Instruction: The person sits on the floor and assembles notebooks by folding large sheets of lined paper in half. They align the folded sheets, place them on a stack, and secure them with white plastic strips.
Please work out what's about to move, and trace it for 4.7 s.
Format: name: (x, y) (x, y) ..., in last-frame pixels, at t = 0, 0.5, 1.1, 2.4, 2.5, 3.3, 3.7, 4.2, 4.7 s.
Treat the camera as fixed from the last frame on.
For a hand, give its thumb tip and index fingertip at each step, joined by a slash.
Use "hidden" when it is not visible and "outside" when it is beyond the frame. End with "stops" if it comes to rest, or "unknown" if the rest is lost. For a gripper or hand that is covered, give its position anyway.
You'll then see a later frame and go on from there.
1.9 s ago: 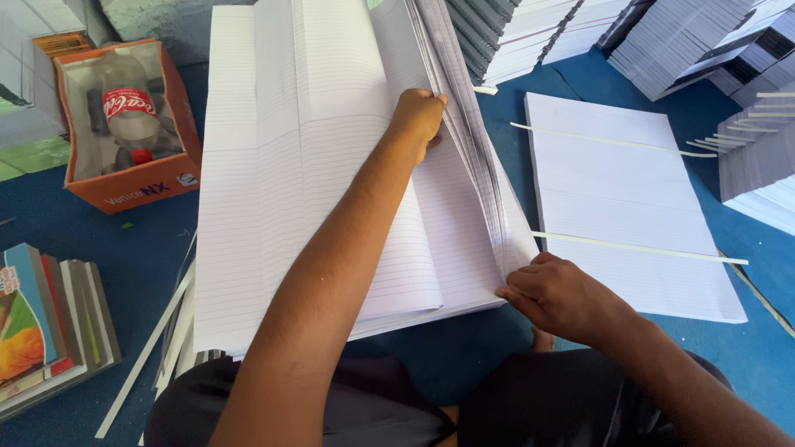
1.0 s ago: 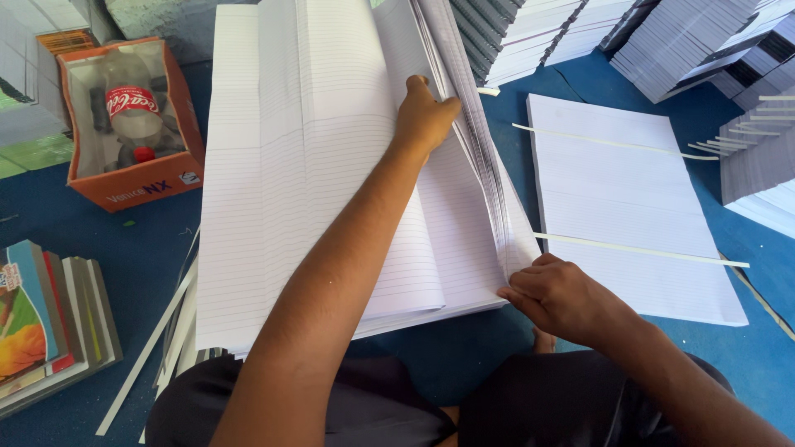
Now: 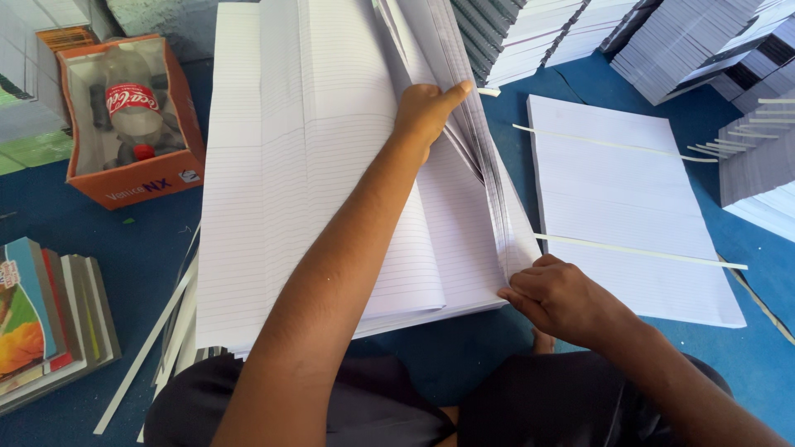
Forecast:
left hand: (469, 84)/(439, 109) (463, 90)/(446, 110) (445, 102)/(450, 105) (465, 92)/(450, 111) (465, 93)/(454, 110) (451, 104)/(442, 118) (455, 95)/(442, 108) (445, 86)/(446, 79) (473, 87)/(453, 108)

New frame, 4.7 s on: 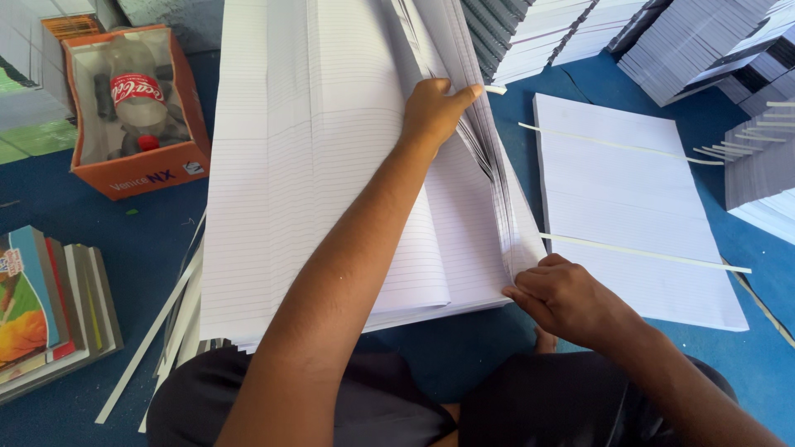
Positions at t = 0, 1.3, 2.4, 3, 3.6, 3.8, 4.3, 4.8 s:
batch of large lined paper sheets: (410, 159) (410, 158) (410, 160) (407, 161) (395, 158) (391, 159) stops
left hand: (481, 87)/(460, 107) (448, 100)/(453, 114) (470, 98)/(464, 114) (452, 84)/(444, 101) (436, 67)/(396, 26) (406, 111)/(382, 59) (401, 152)/(345, 98) (431, 162)/(383, 92)
right hand: (505, 298)/(527, 309) (503, 297)/(528, 310) (503, 298)/(526, 311) (497, 229)/(527, 200) (485, 221)/(500, 178) (495, 218)/(497, 177) (500, 207)/(505, 169) (502, 214)/(505, 189)

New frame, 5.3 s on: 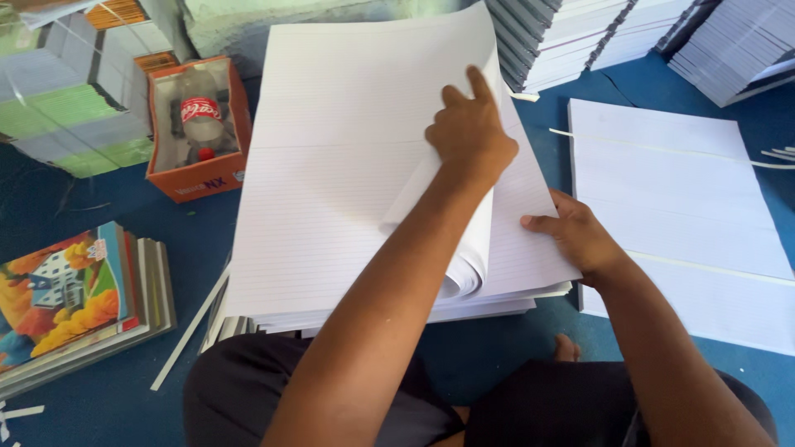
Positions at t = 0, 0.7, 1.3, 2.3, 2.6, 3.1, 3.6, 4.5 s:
batch of large lined paper sheets: (391, 155) (390, 148) (397, 143) (390, 143) (388, 142) (397, 136) (388, 138) (389, 142)
left hand: (501, 143)/(466, 66) (565, 184)/(540, 111) (576, 149)/(549, 124) (516, 295)/(522, 243) (517, 289)/(527, 240) (517, 308)/(524, 297) (476, 275)/(479, 260) (464, 285)/(467, 279)
right hand: (521, 220)/(521, 195) (533, 208)/(529, 188) (567, 187)/(530, 202) (545, 184)/(528, 204) (542, 185)/(525, 202) (548, 186)/(526, 201) (540, 189)/(526, 203) (522, 223)/(521, 215)

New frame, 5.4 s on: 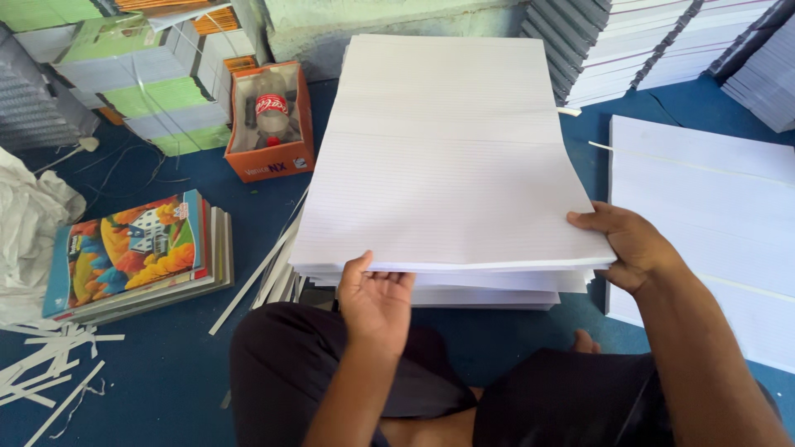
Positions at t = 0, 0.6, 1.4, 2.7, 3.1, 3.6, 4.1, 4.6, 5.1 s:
left hand: (372, 254)/(381, 246) (416, 275)/(398, 251) (414, 269)/(389, 248) (414, 259)/(391, 247) (415, 257)/(397, 249) (415, 257)/(399, 254) stops
right hand: (572, 213)/(574, 211) (585, 245)/(573, 235) (579, 285)/(580, 236) (588, 265)/(581, 263) (630, 238)/(579, 261) (596, 252)/(585, 253) (595, 260)/(578, 255) (601, 255)/(583, 257) (592, 260)/(575, 255)

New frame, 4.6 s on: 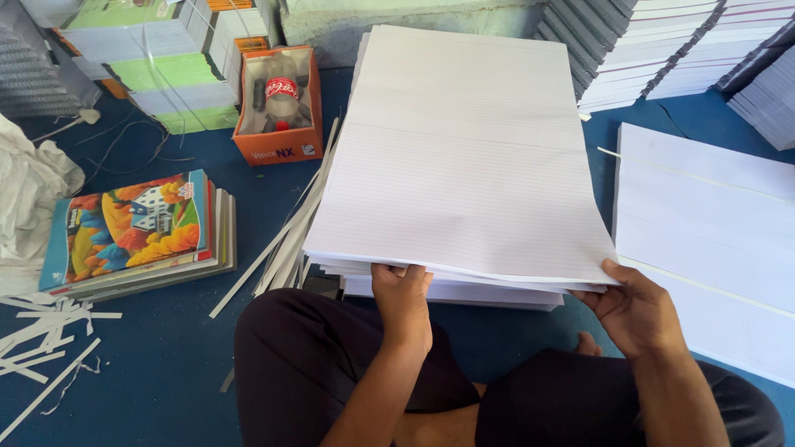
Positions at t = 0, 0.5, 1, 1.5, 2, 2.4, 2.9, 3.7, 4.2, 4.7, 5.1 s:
left hand: (427, 254)/(407, 255) (425, 258)/(408, 252) (418, 256)/(406, 264) (325, 228)/(341, 226) (338, 177)/(344, 192) (352, 195)/(351, 199) (336, 206)/(333, 171) (341, 215)/(328, 170) (342, 223)/(325, 170) (339, 227)/(324, 169) (337, 232)/(321, 168)
right hand: (612, 259)/(591, 261) (602, 264)/(584, 258) (624, 251)/(598, 255) (591, 250)/(592, 249) (590, 201)/(589, 228) (570, 180)/(582, 197) (558, 202)/(591, 192) (560, 211)/(590, 191) (561, 207)/(580, 205) stops

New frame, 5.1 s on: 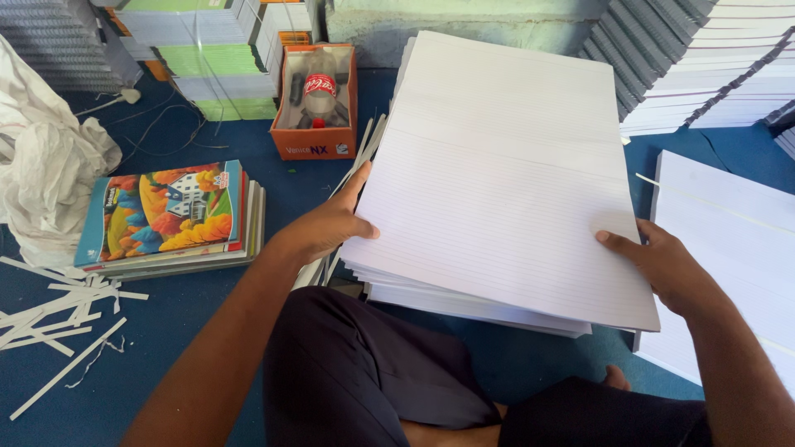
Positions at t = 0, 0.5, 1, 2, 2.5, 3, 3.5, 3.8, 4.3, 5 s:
left hand: (375, 235)/(364, 167) (393, 246)/(391, 200) (374, 280)/(389, 227) (394, 163)/(390, 180) (406, 133)/(387, 149) (409, 138)/(384, 146) (411, 125)/(395, 140) (416, 118)/(396, 136) (420, 125)/(393, 137) (418, 119)/(392, 127)
right hand: (601, 235)/(623, 234) (599, 236)/(619, 235) (599, 236)/(620, 237) (646, 199)/(620, 241) (636, 153)/(608, 195) (595, 147)/(601, 172) (612, 143)/(606, 177) (624, 132)/(598, 180) (591, 143)/(595, 172) (619, 126)/(600, 172)

